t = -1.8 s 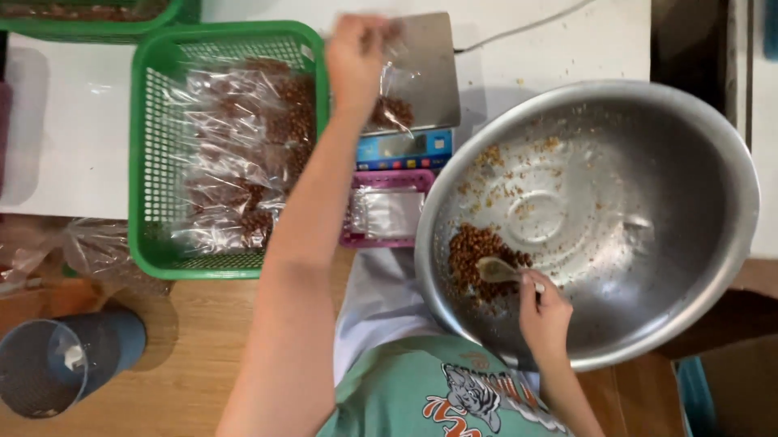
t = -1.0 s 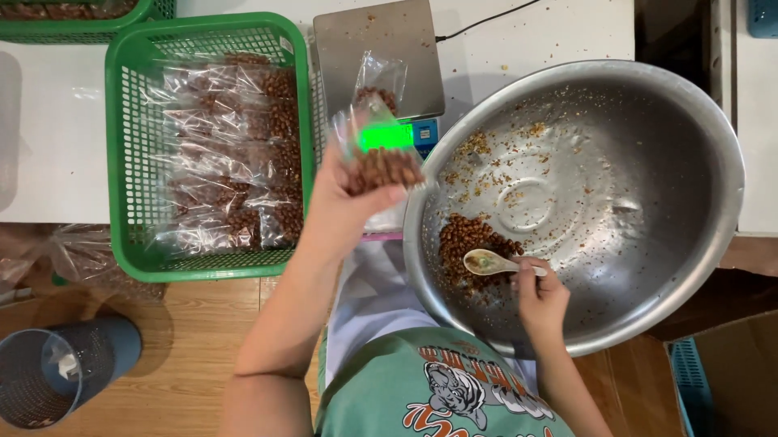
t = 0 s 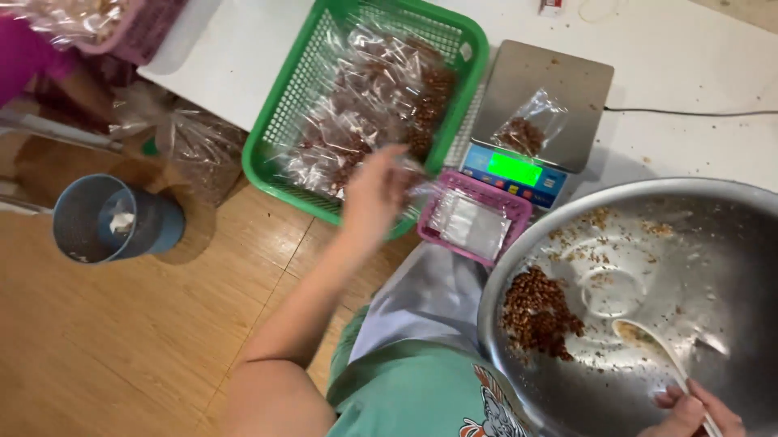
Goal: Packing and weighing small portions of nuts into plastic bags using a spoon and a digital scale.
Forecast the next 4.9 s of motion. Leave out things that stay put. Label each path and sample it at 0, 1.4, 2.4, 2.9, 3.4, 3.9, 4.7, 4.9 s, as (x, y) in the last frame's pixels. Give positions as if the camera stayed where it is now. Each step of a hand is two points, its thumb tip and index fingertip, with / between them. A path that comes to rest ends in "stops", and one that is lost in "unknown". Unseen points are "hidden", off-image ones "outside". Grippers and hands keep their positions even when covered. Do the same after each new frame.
white plastic spoon: (666, 358) (602, 366) (701, 385) (630, 365) (699, 368) (630, 348) (568, 332) (584, 339)
small clear bag of nuts: (529, 126) (529, 126) (529, 126) (529, 126) (529, 126) (529, 126) (583, 52) (617, 91)
small clear bag of nuts: hidden (509, 201) (585, 337) (588, 336) (604, 330) (601, 316) (547, 134) (547, 134)
left hand: (397, 174)/(404, 149) (488, 203)/(498, 188) (576, 333)/(561, 331) (587, 361)/(596, 338) (624, 346)/(634, 340) (614, 293)/(622, 306) (570, 43)/(578, 1) (599, 70)/(586, 69)
right hand: (700, 394)/(701, 381) (623, 352)/(619, 365) (766, 410)/(734, 401) (650, 385)/(625, 385) (706, 416)/(704, 408) (645, 356)/(645, 348) (588, 339)/(581, 333) (606, 349)/(596, 342)

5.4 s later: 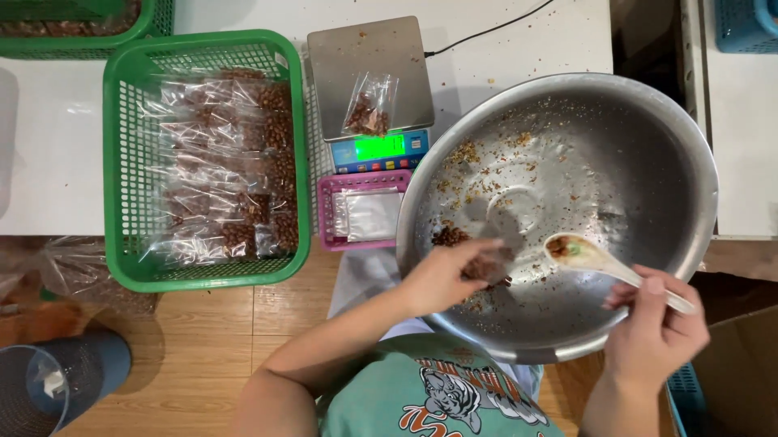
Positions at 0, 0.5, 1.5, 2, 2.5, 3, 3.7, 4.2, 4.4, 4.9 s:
white plastic spoon: (611, 267) (599, 259) (507, 263) (591, 263) (581, 261) (519, 265) (496, 266) (568, 262) (563, 271) (543, 252)
small clear bag of nuts: (489, 261) (481, 273) (400, 158) (366, 111) (366, 111) (361, 102) (352, 85) (477, 265) (473, 267) (248, 226)
small clear bag of nuts: (370, 109) (370, 109) (369, 100) (481, 264) (482, 277) (376, 94) (370, 100) (365, 105) stops
left hand: (482, 287)/(503, 243) (491, 263)/(502, 269) (367, 126)/(340, 75) (477, 287)/(492, 246) (492, 275)/(498, 258) (367, 80)/(375, 87) (371, 118)/(330, 61) (468, 288)/(481, 230) (481, 288)/(483, 232) (235, 230)/(240, 218)
right hand: (652, 278)/(641, 274) (620, 291)/(617, 281) (530, 265)/(523, 261) (623, 268)/(610, 268) (604, 288)/(595, 291) (533, 272)/(533, 258) (514, 266)/(508, 264) (595, 289)/(592, 283) (584, 306)/(577, 302) (565, 265)/(565, 255)

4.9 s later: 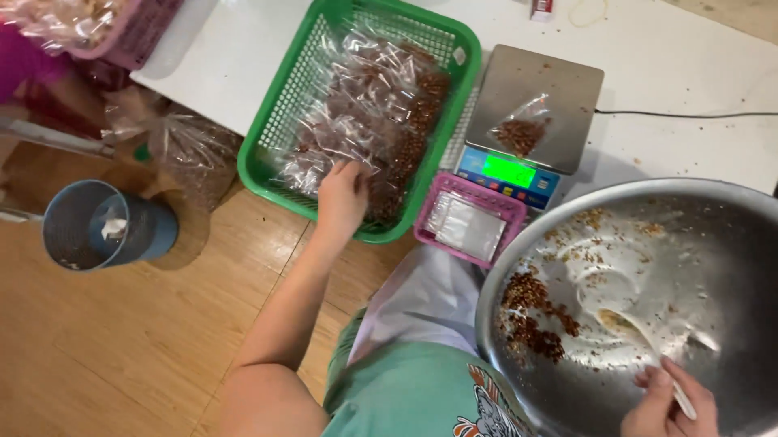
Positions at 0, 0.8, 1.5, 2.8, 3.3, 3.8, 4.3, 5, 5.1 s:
white plastic spoon: (644, 346) (585, 314) (567, 304) (691, 378) (618, 354) (598, 362) (572, 279) (638, 354) (639, 354)
small clear bag of nuts: hidden hidden (480, 206) (569, 329) (574, 325) (570, 276) (525, 247) (564, 325) (569, 332)
left hand: (360, 183)/(370, 175) (466, 212)/(471, 201) (465, 193)/(465, 193) (564, 313)/(553, 318) (592, 360)/(604, 314) (585, 306)/(601, 260) (535, 281)/(538, 226) (560, 343)/(582, 308) (586, 366)/(594, 328)
right hand: (665, 371)/(667, 360) (597, 330)/(598, 323) (573, 295)/(566, 313) (754, 399)/(720, 387) (635, 374)/(614, 368) (616, 354)/(619, 372) (599, 273)/(586, 277) (650, 386)/(635, 372) (654, 390)/(639, 375)

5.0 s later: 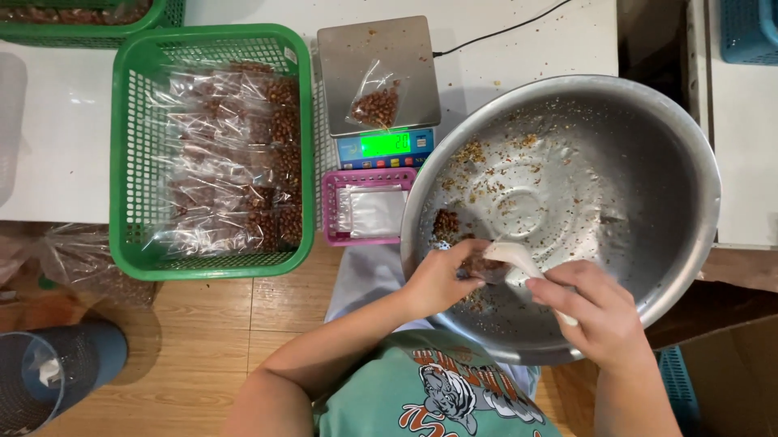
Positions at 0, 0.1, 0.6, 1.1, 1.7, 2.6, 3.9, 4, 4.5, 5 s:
white plastic spoon: (530, 268) (532, 268) (583, 263) (523, 281) (535, 305) (523, 290) (529, 310) (528, 310) (518, 301) (513, 305)
small clear bag of nuts: (376, 98) (376, 98) (387, 80) (404, 52) (495, 286) (397, 132) (372, 114) stops
small clear bag of nuts: (483, 265) (485, 271) (385, 94) (370, 102) (370, 102) (370, 102) (490, 288) (490, 288) (474, 294) (380, 94)
left hand: (481, 284)/(488, 244) (502, 296)/(502, 257) (380, 65)/(394, 88) (393, 52)/(393, 40) (502, 274)/(523, 257) (408, 114)/(411, 126) (496, 276)/(511, 272) (496, 273)/(506, 276) (488, 282)/(496, 291) (377, 79)/(381, 95)
right hand: (550, 292)/(533, 285) (554, 294)/(537, 288) (604, 279)/(597, 276) (525, 281)/(533, 281) (536, 299)/(521, 277) (528, 288)/(531, 259) (523, 305)/(505, 278) (518, 307)/(502, 278) (521, 297)/(512, 256) (518, 302)/(523, 270)

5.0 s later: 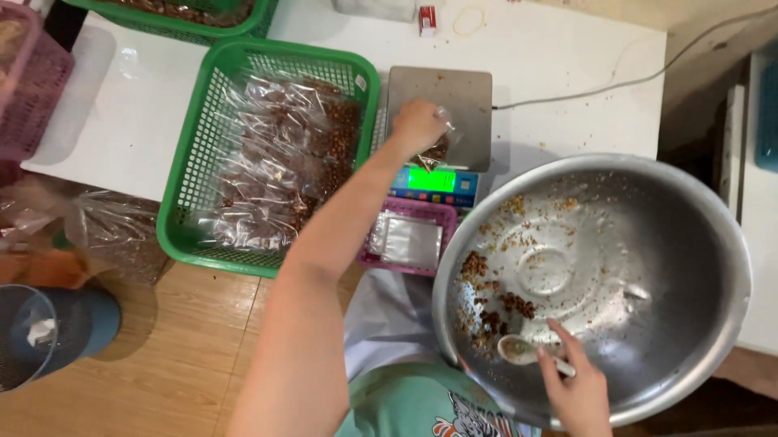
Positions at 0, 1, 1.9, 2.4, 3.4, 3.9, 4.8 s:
white plastic spoon: (535, 356) (520, 326) (566, 306) (547, 367) (511, 302) (563, 331) (628, 340)
large steel bowl: (591, 291) (591, 291) (591, 291) (603, 296) (607, 287) (612, 279) (604, 278)
small clear bag of nuts: (428, 153) (312, 236) hidden hidden hidden hidden hidden
small clear bag of nuts: hidden hidden hidden (496, 249) (501, 251) (476, 251) (514, 342)
left hand: (440, 117)/(439, 132) (298, 236)/(303, 235) (401, 221)/(404, 220) (488, 239)/(485, 253) (477, 248)/(475, 250) (446, 242)/(454, 243) (512, 330)/(508, 338)
right hand: (541, 354)/(549, 323) (528, 334)/(524, 320) (582, 322)/(579, 310) (550, 390)/(552, 372) (514, 319)/(507, 319) (570, 321)/(570, 334) (666, 342)/(646, 339)

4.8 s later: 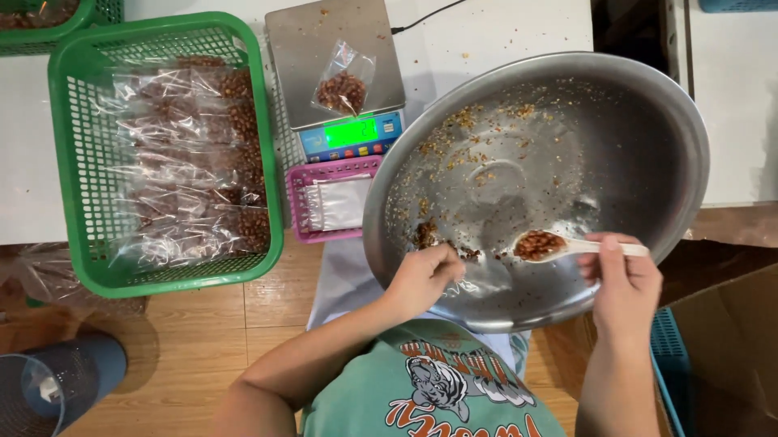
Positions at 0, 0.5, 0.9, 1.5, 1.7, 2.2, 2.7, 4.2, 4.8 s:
white plastic spoon: (574, 246) (579, 255) (577, 260) (578, 241) (468, 263) (495, 249) (474, 217) (465, 227) (518, 256)
small clear bag of nuts: (464, 279) (485, 260) (488, 264) (468, 262) (430, 231) (405, 245) (400, 259) (380, 221) (451, 272)
left hand: (461, 268)/(458, 277) (469, 260)/(462, 269) (475, 264)/(471, 268) (469, 254)/(480, 252) (426, 226)/(436, 230) (403, 243)/(402, 224) (408, 291)/(404, 242) (396, 248)/(382, 195) (467, 298)/(473, 264)
right hand: (609, 238)/(591, 240) (616, 250)/(595, 253) (613, 255)/(595, 258) (598, 253)/(594, 247) (478, 263)/(475, 263) (498, 233)/(507, 249) (491, 204)/(484, 209) (482, 214)/(475, 220) (538, 285)/(529, 281)

